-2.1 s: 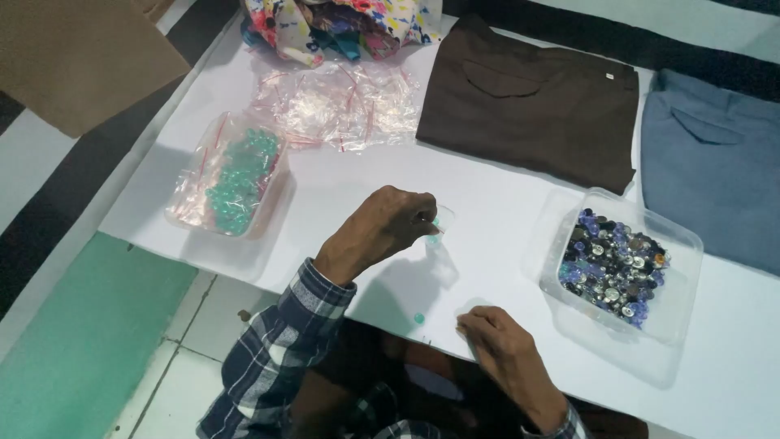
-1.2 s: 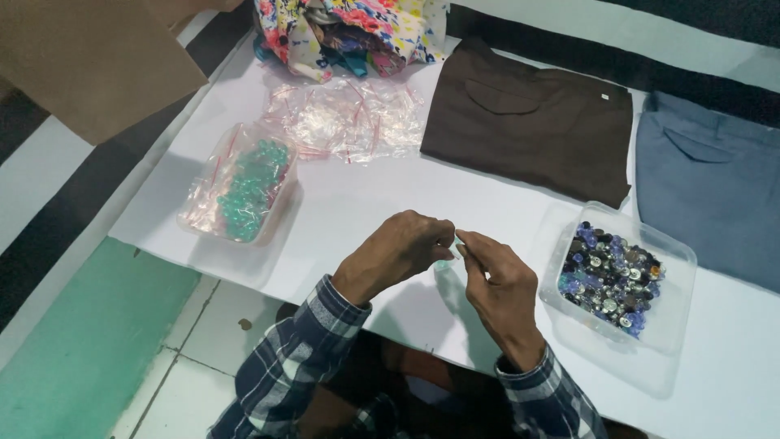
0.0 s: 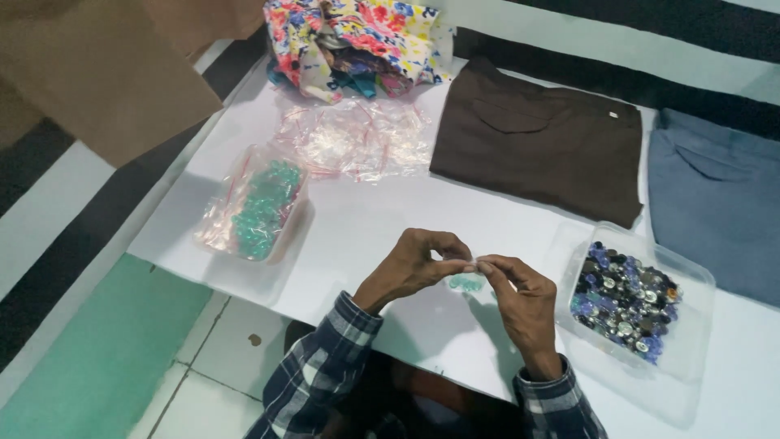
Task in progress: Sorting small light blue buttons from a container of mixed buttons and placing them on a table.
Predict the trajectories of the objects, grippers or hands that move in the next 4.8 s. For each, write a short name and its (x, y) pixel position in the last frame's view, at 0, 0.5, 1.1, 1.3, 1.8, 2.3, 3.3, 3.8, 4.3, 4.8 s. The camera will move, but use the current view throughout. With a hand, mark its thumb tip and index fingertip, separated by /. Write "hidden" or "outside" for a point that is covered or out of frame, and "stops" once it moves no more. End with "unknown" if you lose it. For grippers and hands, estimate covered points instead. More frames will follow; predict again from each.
small clear zip bag of light blue buttons: (466, 277) (433, 266) (259, 187) (255, 190) stops
left hand: (474, 272)/(477, 259) (425, 255)/(428, 260) (237, 195)/(224, 184) (229, 196)/(216, 179) (238, 210)/(245, 200) (226, 208)/(238, 194) (578, 339)/(582, 319) (610, 370)/(593, 346) (617, 311)/(614, 315) (627, 315)/(632, 298)
right hand: (480, 267)/(477, 261) (436, 273)/(437, 245) (254, 202)/(272, 174) (252, 222)/(252, 199) (251, 234)/(248, 206) (255, 235)/(251, 196) (597, 296)/(584, 282) (634, 326)/(617, 314) (644, 339)/(637, 323) (638, 337)/(638, 337)

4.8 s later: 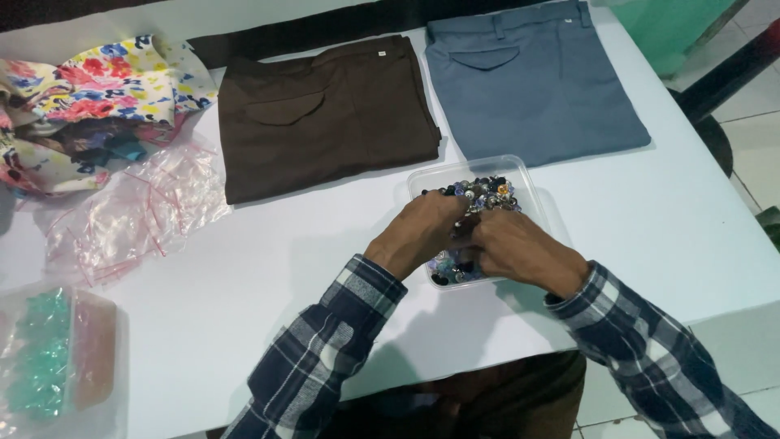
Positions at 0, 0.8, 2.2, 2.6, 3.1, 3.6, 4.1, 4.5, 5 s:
left hand: (461, 241)/(459, 222) (436, 188)/(447, 185) (439, 190)/(446, 182) (435, 190)/(446, 182) (441, 191)/(447, 183) (439, 182)/(445, 173) (458, 186)/(471, 181) (468, 195)/(475, 180) (471, 195)/(477, 176)
right hand: (476, 257)/(478, 255) (435, 254)/(442, 254) (475, 241)/(463, 242) (471, 240)/(467, 242) (456, 246)/(447, 246) (455, 221)/(446, 216) (477, 183)/(467, 173) (492, 181)/(482, 172) (505, 179)/(495, 168)

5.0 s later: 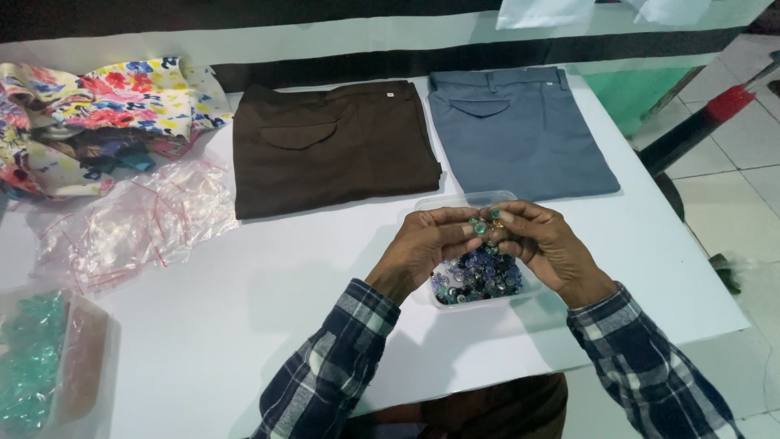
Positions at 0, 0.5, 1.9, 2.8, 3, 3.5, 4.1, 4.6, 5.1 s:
light blue button: (479, 227) (479, 225) (337, 265) stops
left hand: (477, 227)/(480, 211) (478, 231)/(478, 214) (332, 277)/(325, 249) (433, 242)/(443, 234) (430, 237)/(441, 233) (427, 239)/(435, 231) (425, 239)/(437, 232) (426, 252)/(437, 249) (427, 257)/(443, 251)
right hand: (503, 215)/(494, 206) (493, 225)/(486, 211) (363, 299)/(356, 276) (461, 249)/(444, 244) (470, 243)/(458, 243) (469, 241)/(456, 241) (463, 255)/(456, 252) (483, 262)/(475, 263) (487, 259)/(473, 257)

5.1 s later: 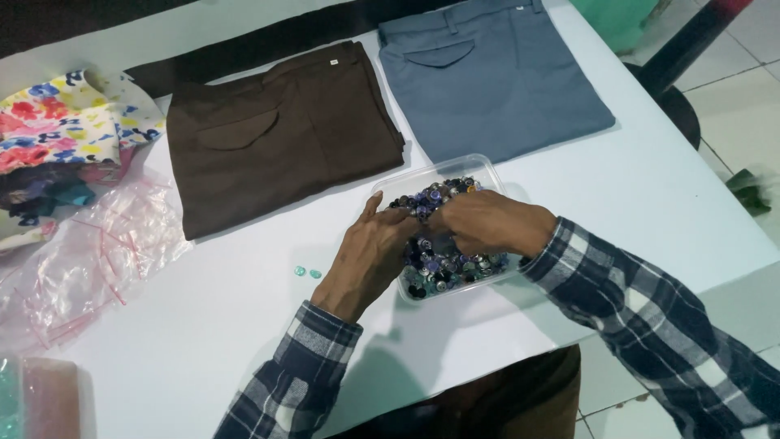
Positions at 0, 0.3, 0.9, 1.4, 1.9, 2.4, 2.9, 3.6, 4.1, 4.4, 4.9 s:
left hand: (397, 243)/(415, 233) (398, 243)/(419, 237) (397, 245)/(417, 238) (399, 236)/(410, 224) (398, 236)/(410, 223) (391, 216)/(409, 207) (402, 268)/(412, 262) (411, 252)/(420, 254) (424, 252)/(437, 255) (447, 262)/(450, 268) (428, 246)/(440, 242)
right hand: (460, 237)/(447, 235) (474, 251)/(458, 255) (455, 240)/(448, 237) (449, 257)/(433, 262) (442, 251)/(425, 257) (453, 275)/(434, 282) (495, 260)/(472, 272) (477, 211)/(465, 210) (463, 207)/(458, 202) (471, 222)/(462, 219) (456, 247)/(445, 232)

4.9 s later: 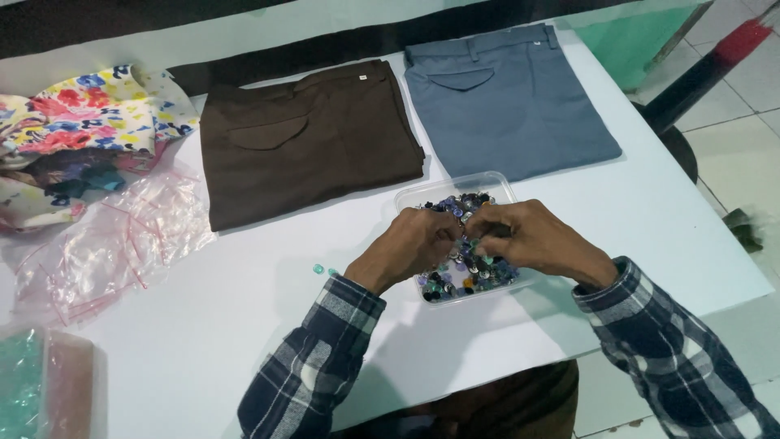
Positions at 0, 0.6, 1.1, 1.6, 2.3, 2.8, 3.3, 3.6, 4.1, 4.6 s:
light blue button: hidden (398, 226) (310, 291) (315, 292) stops
left hand: (448, 248)/(458, 245) (400, 237)/(406, 218) (307, 299)/(307, 289) (306, 298)/(307, 287) (414, 260)/(421, 259) (408, 256)/(420, 252) (410, 260)/(423, 253) (419, 253)/(431, 248) (421, 247)/(433, 245) (418, 259)/(433, 257)
right hand: (476, 249)/(465, 235) (413, 239)/(401, 229) (325, 300)/(323, 293) (334, 309)/(328, 300) (464, 273)/(459, 269) (466, 255)/(444, 253) (467, 221)/(455, 214) (496, 229)/(493, 224) (471, 255)/(463, 253) (493, 243)/(483, 239)

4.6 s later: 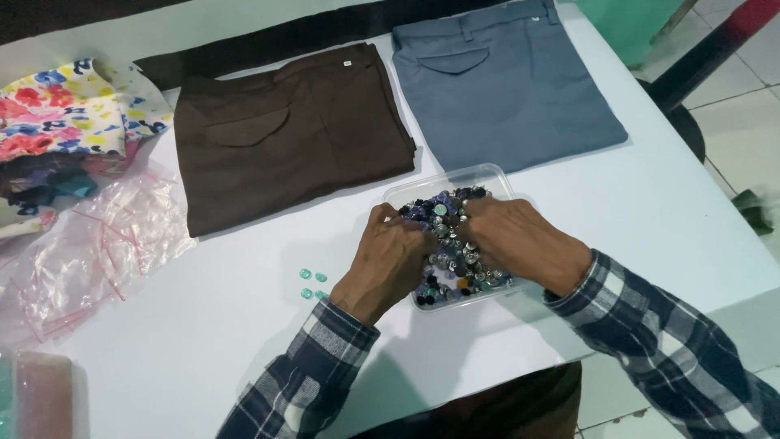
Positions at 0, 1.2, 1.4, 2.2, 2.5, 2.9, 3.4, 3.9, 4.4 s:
light blue button: hidden hidden hidden hidden hidden (337, 245) (295, 318) (301, 306) (306, 297)
light blue button: hidden hidden hidden hidden hidden hidden (340, 308) (325, 294) (326, 291)
left hand: (412, 258)/(428, 255) (413, 240)/(426, 231) (410, 241)/(428, 234) (405, 230)/(423, 216) (412, 223)/(413, 208) (343, 257)/(341, 231) (302, 324)/(292, 309) (303, 314)/(296, 299) (299, 309)/(299, 299)
right hand: (492, 238)/(482, 233) (478, 275)/(458, 287) (446, 289)/(434, 281) (441, 234)/(428, 233) (436, 224)/(429, 219) (354, 252)/(337, 246) (329, 318)/(333, 302) (323, 302)/(321, 279) (332, 299)/(324, 282)

